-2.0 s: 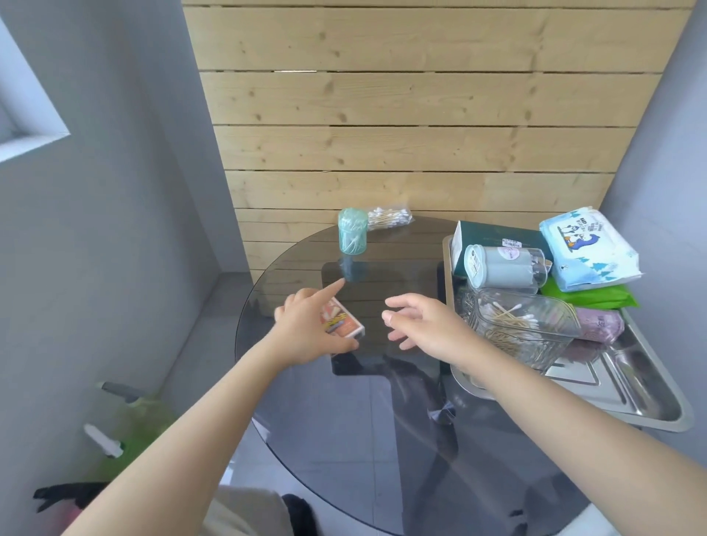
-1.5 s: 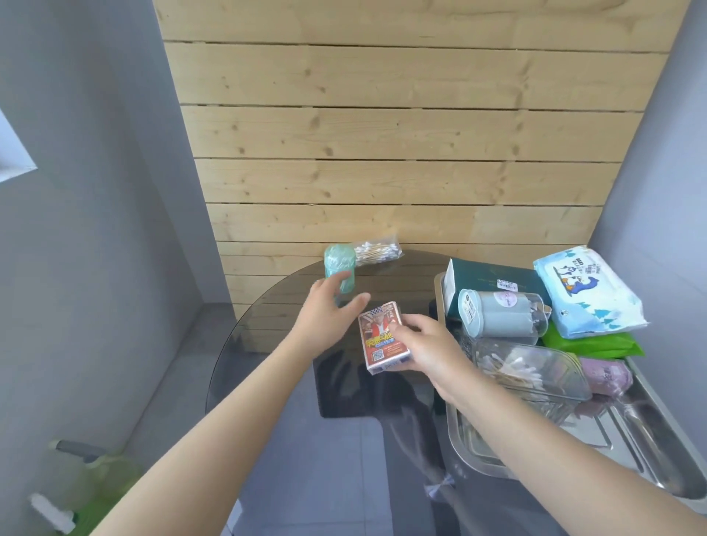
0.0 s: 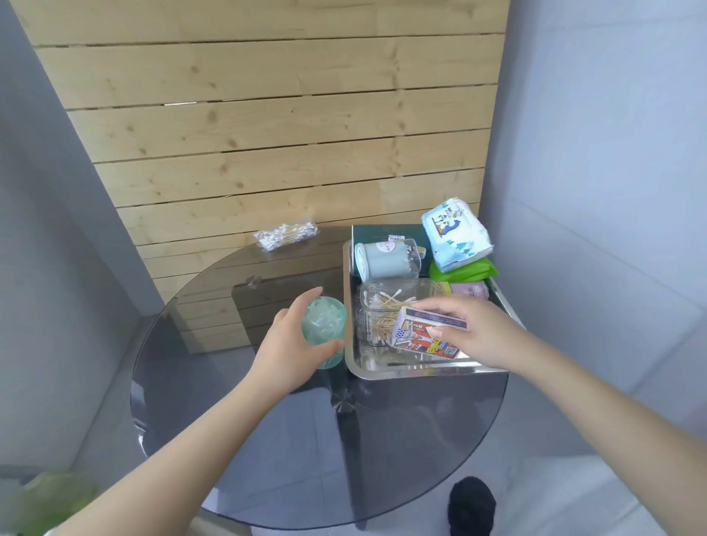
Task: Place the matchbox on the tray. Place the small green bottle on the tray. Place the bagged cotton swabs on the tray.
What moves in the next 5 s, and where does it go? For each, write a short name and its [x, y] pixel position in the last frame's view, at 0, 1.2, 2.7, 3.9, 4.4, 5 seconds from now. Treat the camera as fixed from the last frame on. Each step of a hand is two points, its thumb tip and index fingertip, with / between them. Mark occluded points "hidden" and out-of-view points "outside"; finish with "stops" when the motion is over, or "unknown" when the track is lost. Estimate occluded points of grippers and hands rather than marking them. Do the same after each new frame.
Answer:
small red printed matchbox: [428, 334] [389, 344] [393, 339] stops
small green bottle: [325, 328] [322, 321] [483, 312] hidden hidden [474, 322]
clear bag of cotton swabs: [286, 235] [286, 235] [286, 235] [288, 221] [296, 235] [298, 239]
left hand: [342, 339]/[321, 282] [344, 335]/[322, 272] [488, 318]/[482, 285] [284, 223]/[291, 222] [290, 246]/[282, 233] [269, 256]/[278, 233]
right hand: [431, 328]/[407, 306] [398, 331]/[392, 329] [490, 305]/[488, 295] [308, 209]/[308, 211] [310, 230]/[319, 227] [307, 214]/[309, 200]

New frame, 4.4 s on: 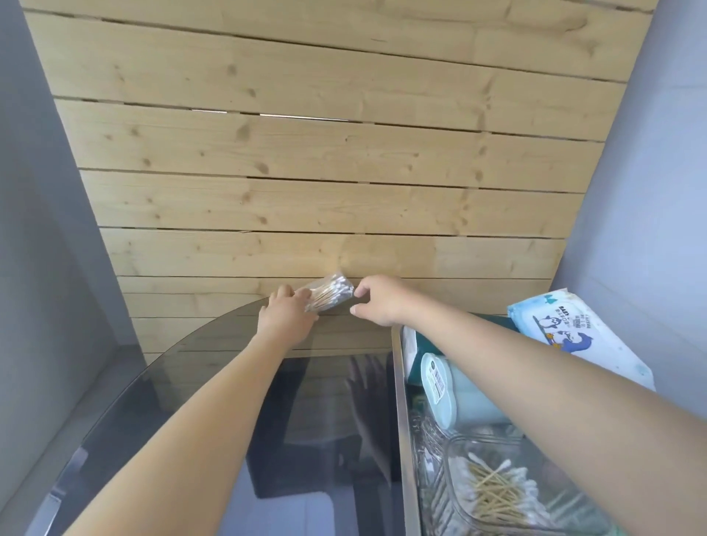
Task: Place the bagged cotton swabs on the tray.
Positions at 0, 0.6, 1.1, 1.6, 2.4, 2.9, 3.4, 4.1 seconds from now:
clear bag of cotton swabs: [324, 294] [345, 343] [444, 474] [443, 523] outside outside outside outside
left hand: [316, 312]/[307, 291] [295, 374]/[317, 336] [410, 464]/[408, 466] [388, 430]/[390, 495] outside outside outside outside
right hand: [351, 304]/[361, 298] [376, 318]/[373, 283] [510, 445]/[524, 361] [532, 443]/[513, 502] outside outside outside/[661, 517] outside/[672, 488]

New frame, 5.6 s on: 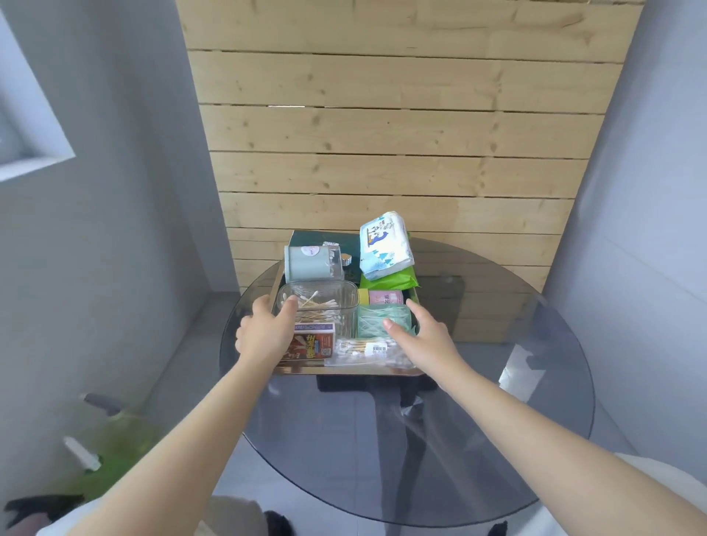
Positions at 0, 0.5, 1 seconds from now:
small red printed matchbox: [308, 341] [252, 352] [241, 355]
small green bottle: [383, 320] [326, 328] [316, 330]
clear bag of cotton swabs: [367, 351] [315, 359] [308, 363]
stainless steel tray: [346, 314] [296, 323] [288, 325]
left hand: [289, 296]/[265, 294] [236, 308]/[214, 306] [231, 308]/[209, 311]
right hand: [385, 317]/[407, 295] [334, 329]/[360, 299] [328, 334]/[354, 301]

